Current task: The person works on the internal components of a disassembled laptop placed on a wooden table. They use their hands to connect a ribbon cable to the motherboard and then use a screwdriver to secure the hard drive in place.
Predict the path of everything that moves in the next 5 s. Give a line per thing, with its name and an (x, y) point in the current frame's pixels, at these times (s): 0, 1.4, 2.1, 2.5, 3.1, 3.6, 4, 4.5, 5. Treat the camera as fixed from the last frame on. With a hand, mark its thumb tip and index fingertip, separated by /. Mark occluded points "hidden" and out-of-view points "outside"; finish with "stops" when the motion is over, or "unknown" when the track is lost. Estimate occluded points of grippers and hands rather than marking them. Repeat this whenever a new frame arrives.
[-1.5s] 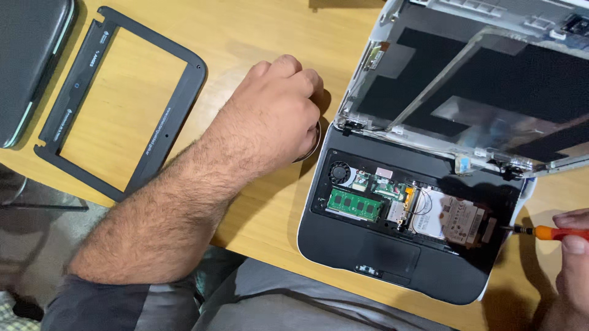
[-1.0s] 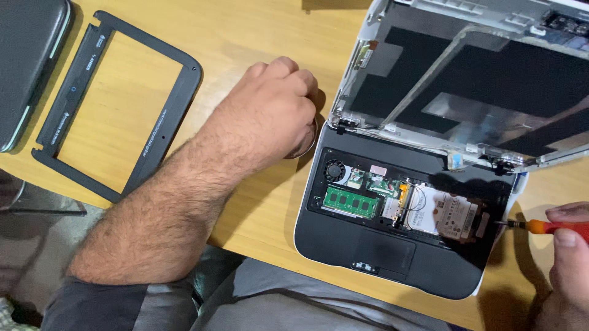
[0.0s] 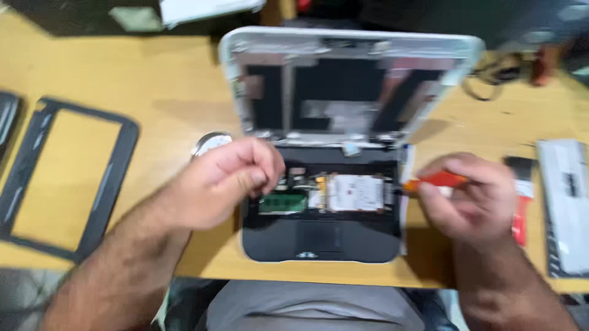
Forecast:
orange and red screwdriver: (433, 182) (409, 204) (407, 204) (406, 205) (403, 203) (405, 201) (404, 202) (398, 201) (398, 202)
left hand: (267, 175)/(267, 187) (346, 192)/(333, 183) (347, 190)/(337, 178) (348, 190)/(339, 178) (347, 188)/(339, 178) (348, 193)/(340, 178) (352, 203)/(342, 188) (350, 200)/(348, 194) (348, 197)/(347, 192)
right hand: (422, 193)/(450, 167) (403, 216)/(448, 212) (399, 218)/(438, 219) (400, 220)/(438, 219) (400, 218)/(437, 215) (402, 215)/(441, 211) (396, 215)/(432, 208) (392, 210)/(419, 200) (391, 212)/(418, 200)

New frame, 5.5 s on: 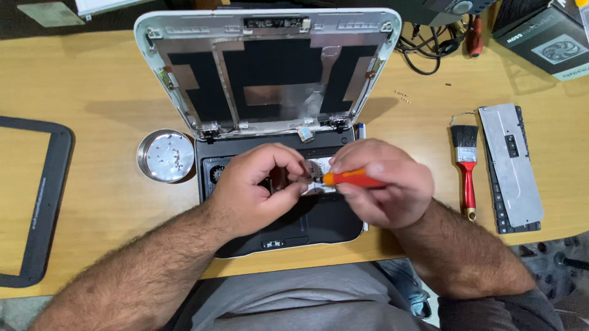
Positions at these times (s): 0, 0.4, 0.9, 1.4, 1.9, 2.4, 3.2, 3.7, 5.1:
orange and red screwdriver: (348, 178) (375, 128) (413, 139) (385, 174) (305, 183) (379, 166) (321, 172) (289, 151) (265, 154)
tiny screw: (308, 180) (329, 161) (348, 163) hidden hidden hidden hidden hidden hidden
left hand: (305, 184)/(301, 176) (304, 192)/(299, 174) (303, 216)/(309, 196) (261, 200)/(269, 164) (262, 205)/(262, 187) (263, 205)/(266, 187) (263, 208)/(259, 184) (259, 208)/(263, 179) (262, 208)/(261, 188)
right hand: (342, 192)/(367, 173) (387, 120)/(401, 97) (419, 146)/(463, 108) (382, 188)/(416, 163) (307, 199)/(309, 178) (379, 180)/(393, 157) (321, 187)/(327, 170) (290, 163)/(292, 143) (272, 158)/(267, 151)

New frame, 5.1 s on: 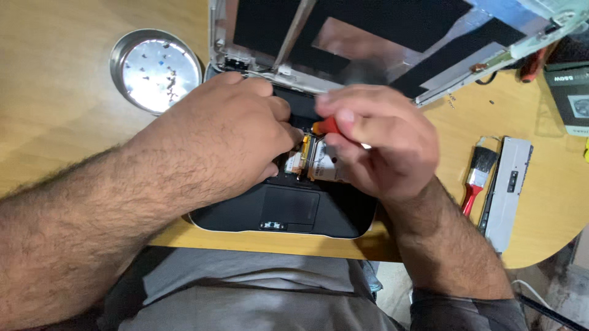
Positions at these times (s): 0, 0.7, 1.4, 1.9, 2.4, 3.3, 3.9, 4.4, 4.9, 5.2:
left hand: (270, 181)/(273, 156) (270, 180)/(282, 149) (271, 180)/(277, 151) (269, 181)/(278, 154) (270, 180)/(277, 151) (270, 179)/(280, 150) (268, 178)/(277, 151) (265, 179)/(279, 146) (266, 176)/(289, 143) (265, 178)/(292, 140)
right hand: (333, 136)/(338, 126) (321, 146)/(362, 139) (321, 141)/(360, 140) (322, 140)/(337, 128) (315, 135)/(355, 133) (319, 130)/(334, 130) (319, 134)/(327, 136) (317, 136)/(347, 111) (315, 128)/(329, 133) (317, 139)/(336, 132)

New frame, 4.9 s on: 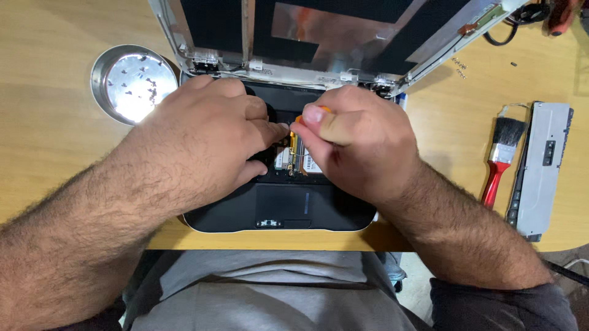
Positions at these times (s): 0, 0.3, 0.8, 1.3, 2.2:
orange and red screwdriver: (311, 115) (312, 117) (400, 131) (401, 153) (407, 148)
left hand: (258, 175)/(279, 139) (258, 177)/(282, 135) (175, 78)/(158, 89) (96, 66)/(108, 57) (96, 61)/(122, 53)
right hand: (297, 122)/(310, 125) (298, 133)/(309, 125) (381, 147)/(455, 131) (392, 165)/(450, 154) (401, 155)/(442, 139)

